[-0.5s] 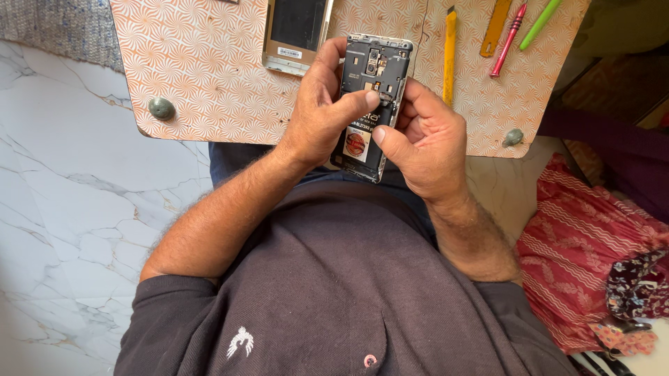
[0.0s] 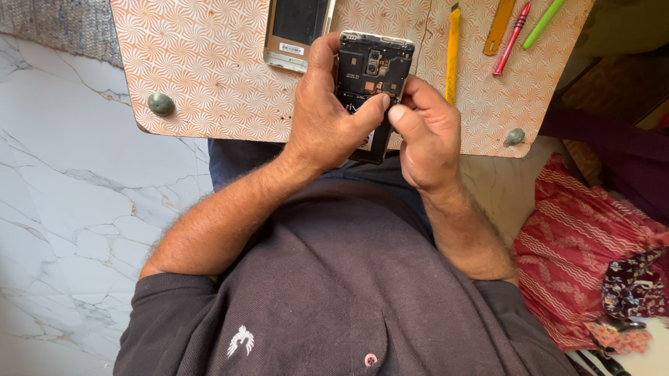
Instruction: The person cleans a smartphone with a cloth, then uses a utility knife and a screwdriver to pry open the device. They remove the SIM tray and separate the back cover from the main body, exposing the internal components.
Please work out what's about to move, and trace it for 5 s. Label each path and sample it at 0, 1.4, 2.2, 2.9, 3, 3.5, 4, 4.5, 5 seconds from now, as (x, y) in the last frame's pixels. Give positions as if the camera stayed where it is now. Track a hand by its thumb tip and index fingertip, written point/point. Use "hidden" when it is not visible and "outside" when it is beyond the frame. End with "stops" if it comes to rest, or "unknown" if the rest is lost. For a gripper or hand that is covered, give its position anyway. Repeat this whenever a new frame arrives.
black smartphone body with exposed battery: (371, 97) (379, 107) (381, 51) (376, 47) (376, 47) (381, 47) stops
small black SIM tray: hidden outside outside outside outside outside (256, 7) (276, 28) (276, 28)
left hand: (382, 95)/(354, 41) (374, 100)/(371, 52) (320, 76)/(284, 33) (307, 71)/(270, 34) (261, 22)/outside outside (289, 34)/(288, 23) (310, 70)/(265, 13) (280, 86)/(239, 50)
right hand: (395, 110)/(382, 81) (407, 108)/(397, 95) (403, 54)/(395, 38) (391, 44)/(421, 6) (392, 49)/(415, 18) (375, 92)/(387, 63) (292, 89)/(294, 58) (340, 112)/(339, 98) (415, 88)/(425, 91)

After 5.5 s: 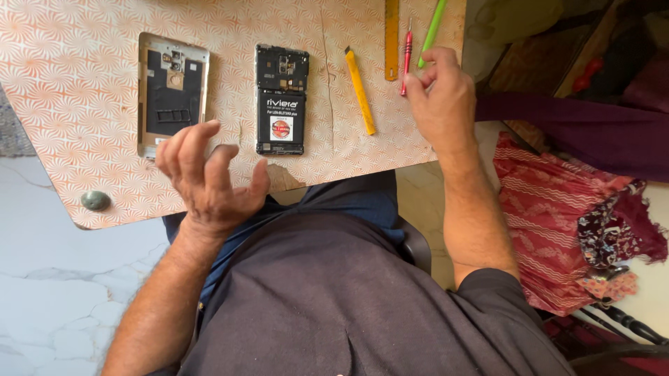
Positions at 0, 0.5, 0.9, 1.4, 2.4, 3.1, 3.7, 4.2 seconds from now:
black smartphone body with exposed battery: (281, 99) (281, 99) (283, 97) (270, 110) stops
red precision screwdriver: (407, 61) (415, 69) (384, 63) (361, 102) (338, 59) (342, 62) (342, 62) (336, 61)
left hand: (259, 154)/(233, 146) (295, 155)/(265, 126) (305, 142)/(275, 103) (305, 158)/(271, 116) (301, 155)/(277, 119) stops
right hand: (407, 75)/(425, 56) (408, 93)/(402, 74) (362, 88)/(368, 69) (351, 117)/(356, 95) (341, 62)/(374, 42) (346, 64)/(377, 45) (345, 63)/(376, 44) (338, 62)/(369, 43)

